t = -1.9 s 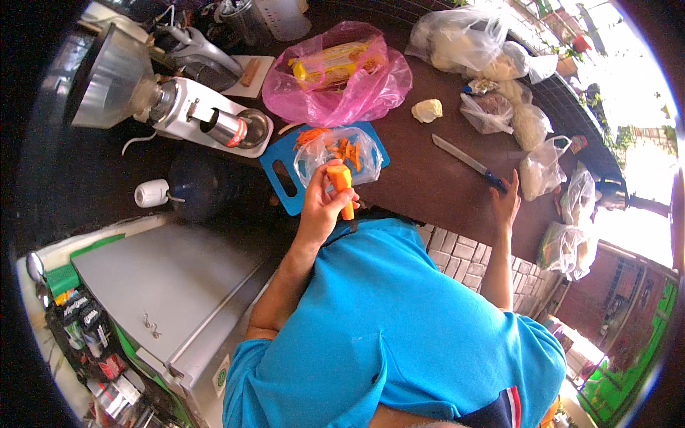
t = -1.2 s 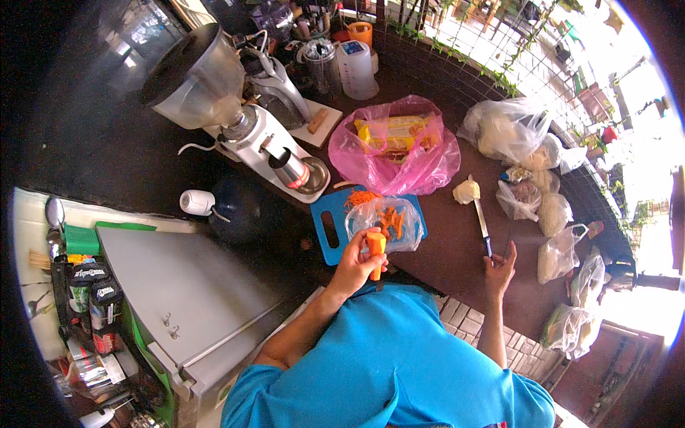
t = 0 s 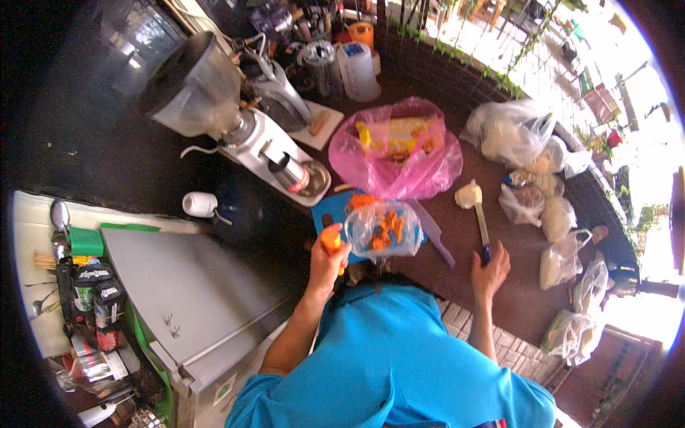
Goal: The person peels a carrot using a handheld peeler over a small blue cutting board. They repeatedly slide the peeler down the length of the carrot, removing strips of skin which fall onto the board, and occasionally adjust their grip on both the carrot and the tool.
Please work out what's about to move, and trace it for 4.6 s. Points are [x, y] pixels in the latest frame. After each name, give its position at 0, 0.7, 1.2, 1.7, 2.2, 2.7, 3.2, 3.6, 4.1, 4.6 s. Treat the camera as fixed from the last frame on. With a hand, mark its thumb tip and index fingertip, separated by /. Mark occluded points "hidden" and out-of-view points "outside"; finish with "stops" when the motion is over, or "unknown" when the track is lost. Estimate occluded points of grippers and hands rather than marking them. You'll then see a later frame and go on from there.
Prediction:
carrot: [333, 246] [323, 218] [317, 217] [321, 228] [330, 231] [326, 228] [327, 226] [324, 230] [325, 229] [329, 225]
steel knife with dark blue handle: [483, 229] [436, 69] [319, 16] hidden hidden hidden hidden hidden hidden hidden
small teal knife: hidden hidden hidden hidden hidden hidden hidden [317, 28] [321, 0] [371, 53]
left hand: [350, 245]/[342, 228] [340, 218]/[333, 207] [334, 216]/[325, 207] [338, 232]/[330, 222] [346, 232]/[339, 223] [342, 233]/[334, 222] [342, 230]/[335, 221] [338, 234]/[332, 226] [341, 233]/[333, 223] [346, 231]/[341, 222]
right hand: [481, 255]/[502, 243] [495, 99]/[498, 110] outside outside [318, 4]/outside [336, 15]/[335, 13] [321, 34]/[323, 31] [317, 15]/[319, 11] outside [420, 31]/[413, 36]

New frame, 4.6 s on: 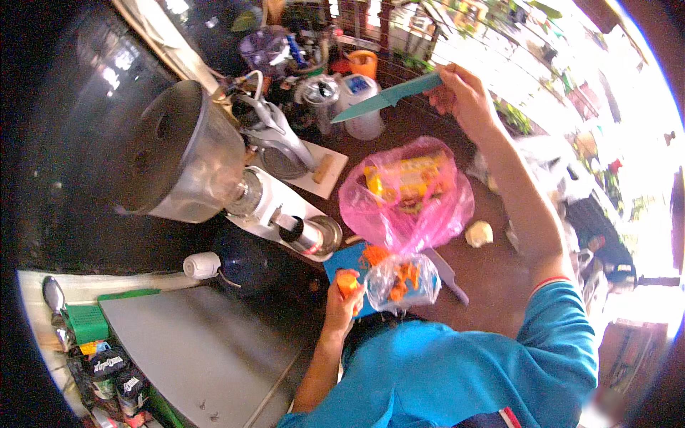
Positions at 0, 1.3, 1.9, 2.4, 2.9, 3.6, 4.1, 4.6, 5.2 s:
carrot: [346, 284] [403, 308] [370, 312] [388, 308] [383, 319] [362, 322] [361, 330] [333, 338] [322, 342]
small teal knife: [387, 97] [528, 313] [528, 313] [528, 313] [528, 313] [528, 313] [528, 313] hidden hidden
lavender cleaver: [445, 274] [445, 274] [463, 271] [456, 272] [426, 270] [397, 310] [360, 363] [386, 388] [350, 424]
left hand: [364, 288]/[357, 278] [414, 309]/[413, 291] [378, 312]/[369, 290] [397, 309]/[385, 284] [407, 324]/[385, 300] [355, 326]/[343, 293] [356, 329]/[335, 304] [311, 340]/[315, 306] [303, 339]/[291, 314]
right hand: [442, 71]/[432, 75] [489, 308]/[500, 298] [465, 287]/[476, 264] [445, 289]/[442, 264] [406, 290]/[401, 285] [403, 315]/[391, 270] [391, 352]/[380, 298] [415, 368]/[393, 314] [384, 391]/[362, 360]

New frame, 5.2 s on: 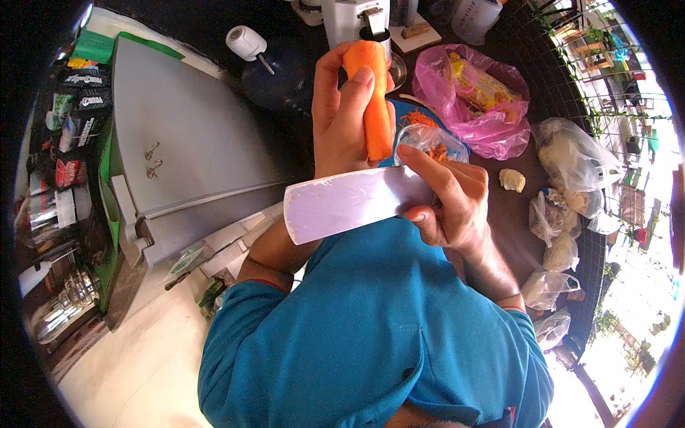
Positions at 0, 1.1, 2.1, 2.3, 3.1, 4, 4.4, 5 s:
carrot: [372, 100] [373, 96] [394, 102] [396, 97] [420, 99] [428, 91] [425, 91] [426, 98]
lavender cleaver: [362, 201] [349, 188] [374, 207] [379, 193] [404, 157] [417, 145] [409, 137] [406, 140]
left hand: [364, 71]/[360, 52] [365, 67]/[360, 46] [391, 71]/[388, 51] [393, 66]/[389, 47] [410, 68]/[424, 64] [420, 58]/[432, 60] [418, 64]/[421, 51] [405, 69]/[425, 66]
right hand: [398, 215]/[405, 146] [393, 210]/[401, 144] [420, 218]/[420, 133] [423, 210]/[421, 129] [418, 193]/[434, 133] [427, 177]/[441, 123] [421, 170]/[436, 125] [420, 171]/[444, 116]

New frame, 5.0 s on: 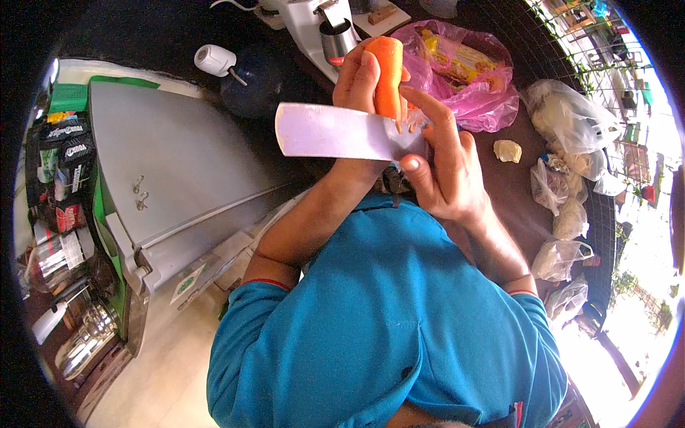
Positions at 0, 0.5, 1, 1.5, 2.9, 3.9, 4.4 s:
carrot: [387, 81] [390, 77] [386, 77] [391, 84] [392, 91] [396, 141] [403, 107]
lavender cleaver: [353, 134] [347, 145] [344, 137] [343, 118] [341, 124] [363, 108] [368, 151]
left hand: [358, 56]/[381, 48] [356, 50]/[388, 44] [362, 52]/[383, 39] [359, 59]/[390, 50] [364, 59]/[385, 40] [398, 103]/[397, 88] [378, 76]/[400, 70]
right hand: [392, 159]/[408, 97] [394, 172]/[405, 95] [387, 164]/[399, 105] [386, 152]/[402, 104] [389, 158]/[416, 70] [403, 138]/[426, 62] [412, 167]/[430, 80]

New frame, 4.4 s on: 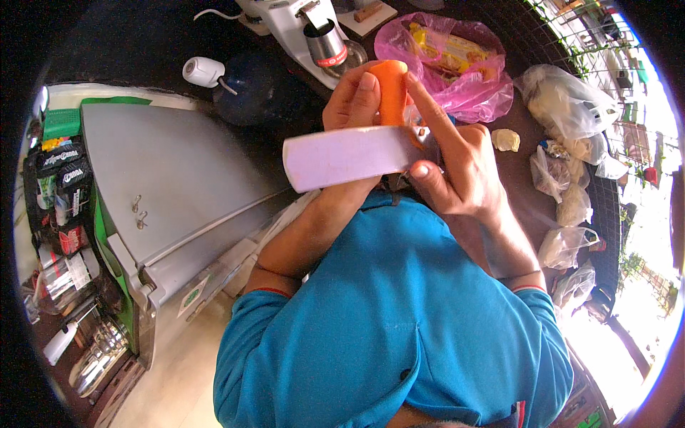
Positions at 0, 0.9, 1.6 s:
carrot: [392, 107] [400, 115] [400, 151]
lavender cleaver: [359, 155] [372, 141] [367, 116]
left hand: [364, 78]/[387, 69] [375, 87]/[388, 79] [367, 103]/[382, 98]
right hand: [405, 169]/[418, 76] [410, 167]/[424, 88] [403, 142]/[408, 86]

